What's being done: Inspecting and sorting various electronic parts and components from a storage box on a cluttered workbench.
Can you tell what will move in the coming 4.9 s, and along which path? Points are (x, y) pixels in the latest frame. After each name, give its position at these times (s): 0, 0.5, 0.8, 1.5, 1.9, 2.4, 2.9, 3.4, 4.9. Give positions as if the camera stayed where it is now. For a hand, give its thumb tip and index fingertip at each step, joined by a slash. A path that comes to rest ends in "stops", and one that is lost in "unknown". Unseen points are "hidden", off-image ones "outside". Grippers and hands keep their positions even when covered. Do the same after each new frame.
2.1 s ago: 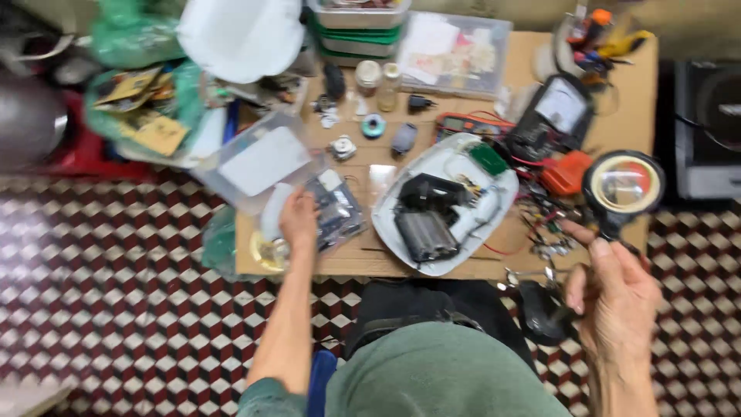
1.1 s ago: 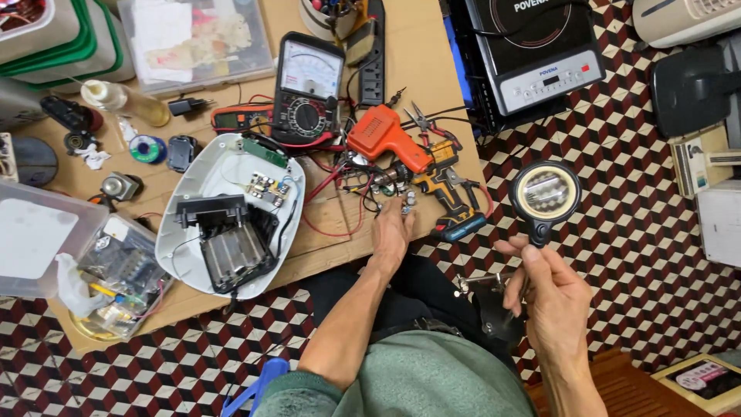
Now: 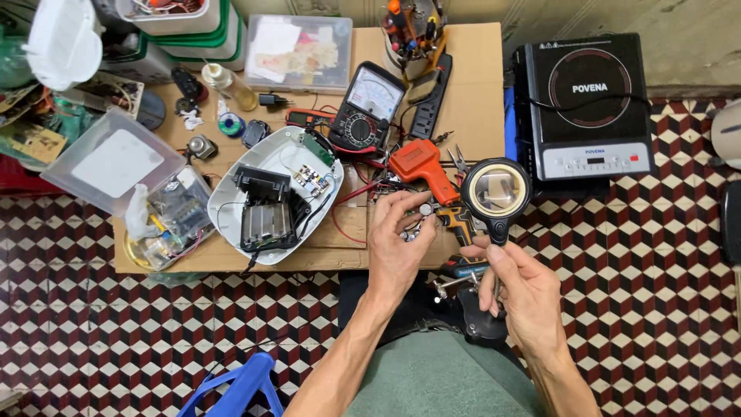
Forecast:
black magnifying glass with helping-hands stand: (498, 228) (443, 256) (446, 258) (450, 260) (449, 261) (454, 263) (454, 263) (454, 263) (476, 256)
round metal thermostat switch: (424, 211) (422, 224) (424, 229) (426, 233) (423, 234) (429, 233) (429, 232) (430, 233) (430, 207)
left hand: (432, 218)/(427, 194) (431, 223)/(422, 198) (437, 222)/(425, 196) (435, 222)/(433, 192) (438, 224)/(436, 192) (441, 218)/(440, 193) (442, 217)/(443, 191) (443, 215)/(442, 190) (435, 217)/(432, 192)
right hand: (495, 249)/(474, 243) (448, 281)/(433, 258) (450, 283)/(433, 262) (451, 285)/(432, 264) (450, 286)/(430, 267) (453, 286)/(433, 262) (452, 286)/(435, 264) (451, 288)/(434, 265) (471, 280)/(456, 257)

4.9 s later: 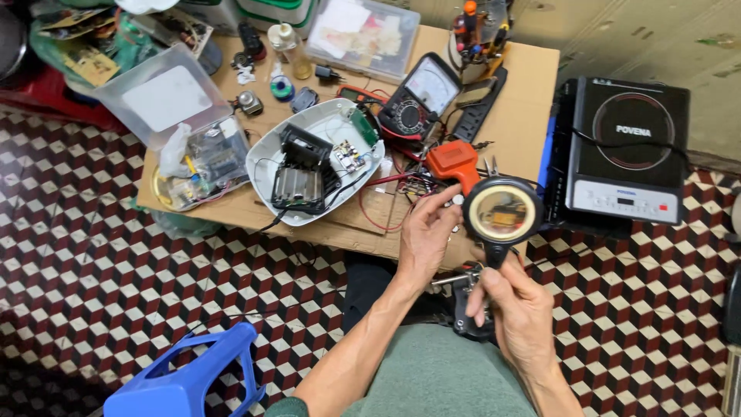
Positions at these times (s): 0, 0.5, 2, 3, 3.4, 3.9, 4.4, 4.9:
black magnifying glass with helping-hands stand: (496, 253) (508, 240) (536, 265) (510, 258) (462, 259) (470, 264) (472, 265) (497, 254)
round metal thermostat switch: (457, 200) (359, 207) hidden hidden hidden hidden hidden hidden
small black and silver thermostat switch: hidden hidden (414, 235) (450, 216) (468, 224) (481, 229) (482, 230) (375, 225)
left hand: (457, 213)/(457, 190) (364, 213)/(361, 202) (415, 245)/(415, 231) (452, 226)/(448, 209) (454, 234)/(450, 213) (461, 233)/(456, 209) (468, 235)/(461, 210) (382, 227)/(372, 224)
right hand: (488, 274)/(475, 252) (499, 262)/(483, 243) (524, 281)/(511, 265) (502, 276)/(487, 260) (461, 281)/(448, 263) (468, 286)/(453, 271) (469, 286)/(454, 272) (489, 273)/(477, 256)

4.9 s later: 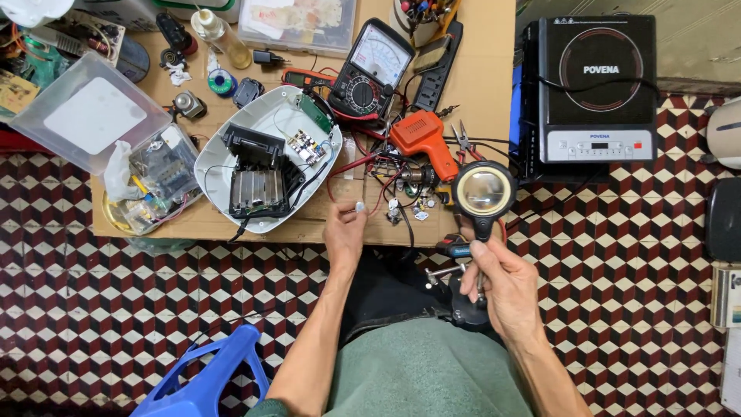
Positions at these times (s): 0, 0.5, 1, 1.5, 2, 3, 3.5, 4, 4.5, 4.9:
black magnifying glass with helping-hands stand: (483, 226) (504, 238) (510, 249) (509, 254) (451, 239) (449, 236) (484, 227) (496, 231) (497, 241) (479, 235)
small black and silver thermostat switch: (360, 207) (348, 205) (338, 190) stops
silver disc thermostat with mounting flange: hidden (401, 222) (409, 215) (418, 209) (450, 204) (458, 204) (340, 205) (348, 200) (342, 203) (342, 203)
left hand: (367, 209)/(357, 207) (357, 201)/(352, 197) (425, 232)/(426, 217) (430, 221)/(430, 211) (441, 214)/(433, 195) (439, 204)/(428, 188) (344, 211)/(338, 204) (352, 211)/(341, 193) (393, 230)/(391, 219) (395, 206)/(398, 201)
right hand: (476, 248)/(464, 230) (499, 258)/(485, 240) (502, 266)/(487, 249) (504, 273)/(489, 256) (451, 262)/(435, 248) (446, 257)/(432, 241) (477, 247)/(465, 232) (489, 250)/(475, 235) (489, 258)/(476, 244) (473, 254)/(459, 239)

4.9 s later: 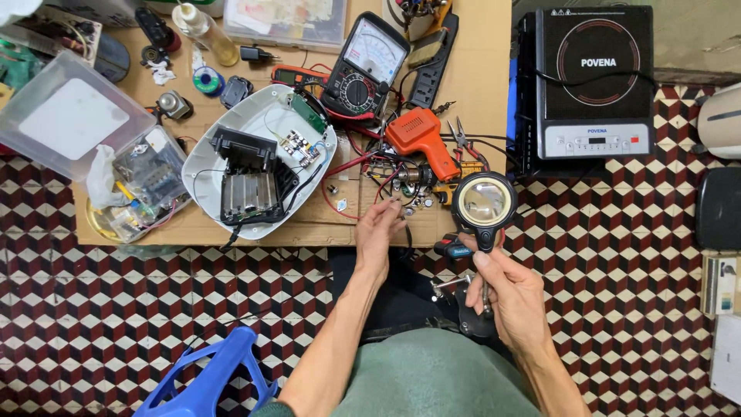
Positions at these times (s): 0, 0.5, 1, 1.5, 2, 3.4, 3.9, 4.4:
black magnifying glass with helping-hands stand: (485, 237) (449, 238) (426, 249) (425, 247) (425, 247) (431, 246) stops
small round silver thermostat: (397, 208) (404, 198) (411, 212) (411, 210) (411, 212) (418, 213) stops
left hand: (395, 206)/(397, 201) (394, 197)/(400, 193) (400, 205)/(411, 199) (400, 204)/(411, 200) (399, 203)/(411, 199) (405, 201)/(408, 188) (410, 200)/(416, 191) (411, 197)/(415, 187)
right hand: (480, 257)/(464, 241) (446, 262)/(430, 245) (426, 272)/(409, 260) (426, 271)/(408, 258) (425, 270)/(407, 258) (430, 268)/(413, 253) (433, 266)/(415, 255) (433, 263)/(415, 252)

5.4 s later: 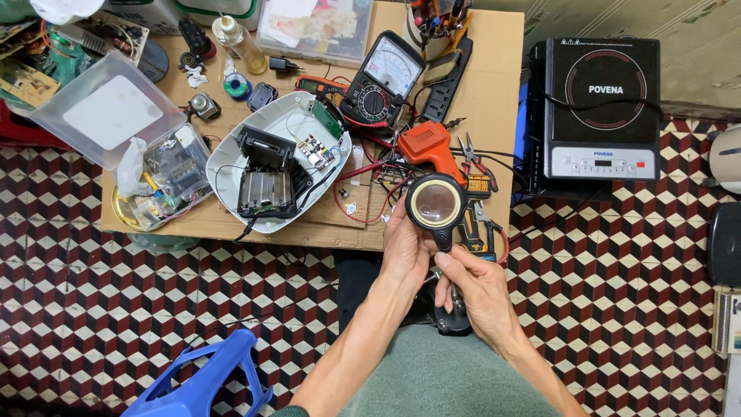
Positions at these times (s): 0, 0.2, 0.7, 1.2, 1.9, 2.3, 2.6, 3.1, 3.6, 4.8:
black magnifying glass with helping-hands stand: (443, 237) (444, 237) (443, 236) (483, 222) (491, 228) (487, 228) (491, 228) (494, 234) (491, 232) (447, 246)
small round silver thermostat: (432, 211) (432, 211) (432, 211) (386, 220) (362, 234) stops
white and silver disc thermostat: (387, 219) (387, 219) (387, 219) (387, 219) (387, 219) (387, 219) (387, 219) (383, 218) (385, 229) (429, 218)
left hand: (422, 199)/(424, 188) (423, 200)/(424, 188) (421, 199)/(422, 186) (380, 225)/(380, 215) (362, 237)/(360, 232) (348, 241)/(347, 233) (388, 244)/(387, 239) (393, 221)/(382, 217) (395, 228)/(389, 230) (426, 210)/(430, 197)
right hand: (442, 259)/(427, 259) (442, 258)/(427, 259) (442, 258)/(427, 255) (477, 243)/(462, 229) (487, 246)/(472, 238) (480, 244)/(467, 238) (487, 244)/(471, 239) (491, 250)/(475, 246) (485, 248)/(469, 242) (449, 267)/(434, 258)

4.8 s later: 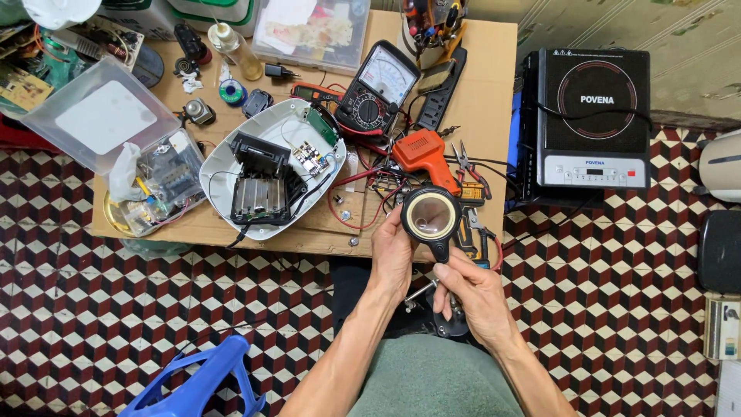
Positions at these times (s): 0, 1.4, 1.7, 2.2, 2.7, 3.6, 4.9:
black magnifying glass with helping-hands stand: (439, 249) (438, 250) (438, 250) (437, 248) (437, 248) (485, 230) (482, 233)
white and silver disc thermostat: (421, 221) (420, 222) (420, 222) (419, 220) (419, 220) (398, 212) (386, 212)
left hand: (419, 213)/(423, 201) (422, 214)/(425, 203) (423, 215)/(425, 204) (421, 214)/(425, 205) (420, 214)/(425, 205) (395, 219)/(394, 203) (380, 219)/(374, 199)
right hand: (441, 270)/(426, 261) (438, 270)/(425, 256) (438, 270)/(425, 255) (438, 271)/(425, 260) (438, 268)/(424, 256) (478, 249)/(464, 238) (475, 251)/(464, 239)

